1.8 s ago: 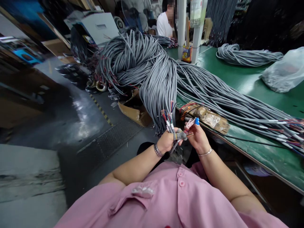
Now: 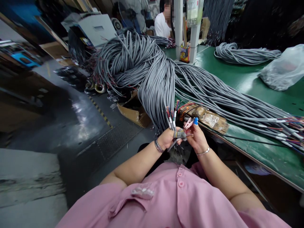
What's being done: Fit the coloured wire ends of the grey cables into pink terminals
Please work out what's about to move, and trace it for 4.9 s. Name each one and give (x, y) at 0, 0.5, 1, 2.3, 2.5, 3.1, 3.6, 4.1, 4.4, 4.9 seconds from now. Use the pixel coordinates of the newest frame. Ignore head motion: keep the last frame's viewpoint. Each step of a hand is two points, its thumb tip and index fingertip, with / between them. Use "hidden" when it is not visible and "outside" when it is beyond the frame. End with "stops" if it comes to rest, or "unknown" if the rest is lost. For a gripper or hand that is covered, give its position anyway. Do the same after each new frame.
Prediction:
bunch of grey cables with coloured wire ends: (173, 127) (169, 134) (171, 132) (172, 132) (171, 133) (170, 132) (170, 132) (170, 136) (177, 140) (174, 137)
left hand: (185, 135)/(183, 137) (183, 137)/(183, 141) (185, 134)/(183, 139) (185, 133)/(183, 139) (184, 134)/(183, 138) (184, 132)/(183, 137) (183, 133)/(182, 138) (183, 137)/(181, 141) (189, 144)/(185, 146) (185, 140)/(184, 146)
right hand: (194, 119)/(189, 122) (194, 121)/(189, 124) (193, 119)/(189, 123) (194, 120)/(188, 122) (197, 120)/(190, 123) (196, 120)/(188, 123) (195, 118)/(189, 123) (190, 132)/(187, 134) (184, 138)/(183, 138) (184, 137)/(183, 136)

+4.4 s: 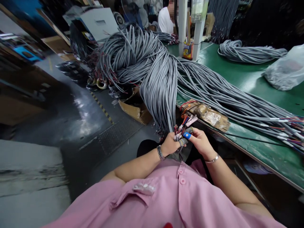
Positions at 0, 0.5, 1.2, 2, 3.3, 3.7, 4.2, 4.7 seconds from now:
bunch of grey cables with coloured wire ends: (178, 136) (175, 134) (175, 134) (173, 134) (167, 131) stops
left hand: (189, 141)/(186, 143) (186, 137)/(185, 143) (185, 136)/(184, 142) (183, 135)/(183, 140) (180, 132)/(179, 135) (181, 132)/(179, 137) (180, 132)/(179, 135) (179, 131)/(177, 135)

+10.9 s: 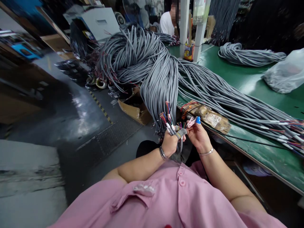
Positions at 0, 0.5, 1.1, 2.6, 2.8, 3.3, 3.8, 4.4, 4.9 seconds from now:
right hand: (197, 119)/(192, 122) (201, 119)/(193, 123) (192, 127)/(188, 130) (198, 118)/(192, 123) (197, 119)/(192, 123) (199, 119)/(192, 122) (196, 119)/(191, 124) (196, 120)/(191, 123) (202, 118)/(192, 123)

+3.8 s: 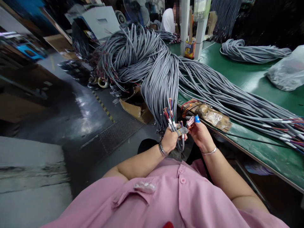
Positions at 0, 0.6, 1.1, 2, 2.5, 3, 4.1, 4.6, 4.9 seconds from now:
bunch of grey cables with coloured wire ends: (172, 126) (175, 126) (169, 129) (172, 126) (169, 131) (172, 143) (167, 155) (157, 140) (161, 142)
left hand: (187, 128)/(185, 133) (190, 129)/(185, 134) (185, 130)/(181, 135) (187, 128)/(184, 133) (181, 133)/(182, 131) (184, 146)/(184, 135) (174, 159)/(174, 146) (158, 140)/(162, 145) (167, 150)/(162, 146)
right hand: (196, 117)/(191, 122) (196, 118)/(191, 121) (202, 116)/(192, 121) (197, 118)/(191, 120) (196, 124)/(193, 127) (177, 148)/(175, 141) (176, 154)/(174, 148) (167, 148)/(164, 144) (174, 145)/(169, 141)

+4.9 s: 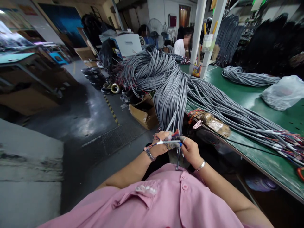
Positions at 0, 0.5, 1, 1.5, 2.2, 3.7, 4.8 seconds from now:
bunch of grey cables with coloured wire ends: (171, 139) (173, 128) (181, 136) (185, 140) (179, 131) (183, 126) (182, 129)
left hand: (178, 145)/(173, 142) (182, 131)/(184, 127) (189, 137)/(187, 138) (192, 145)/(187, 146) (189, 133)/(186, 138) (191, 130)/(189, 133) (192, 133)/(190, 137)
right hand: (181, 144)/(177, 140) (181, 144)/(180, 148) (184, 149)/(181, 147) (191, 138)/(191, 140) (191, 135)/(192, 138) (202, 122)/(196, 127) (204, 123)/(197, 126)

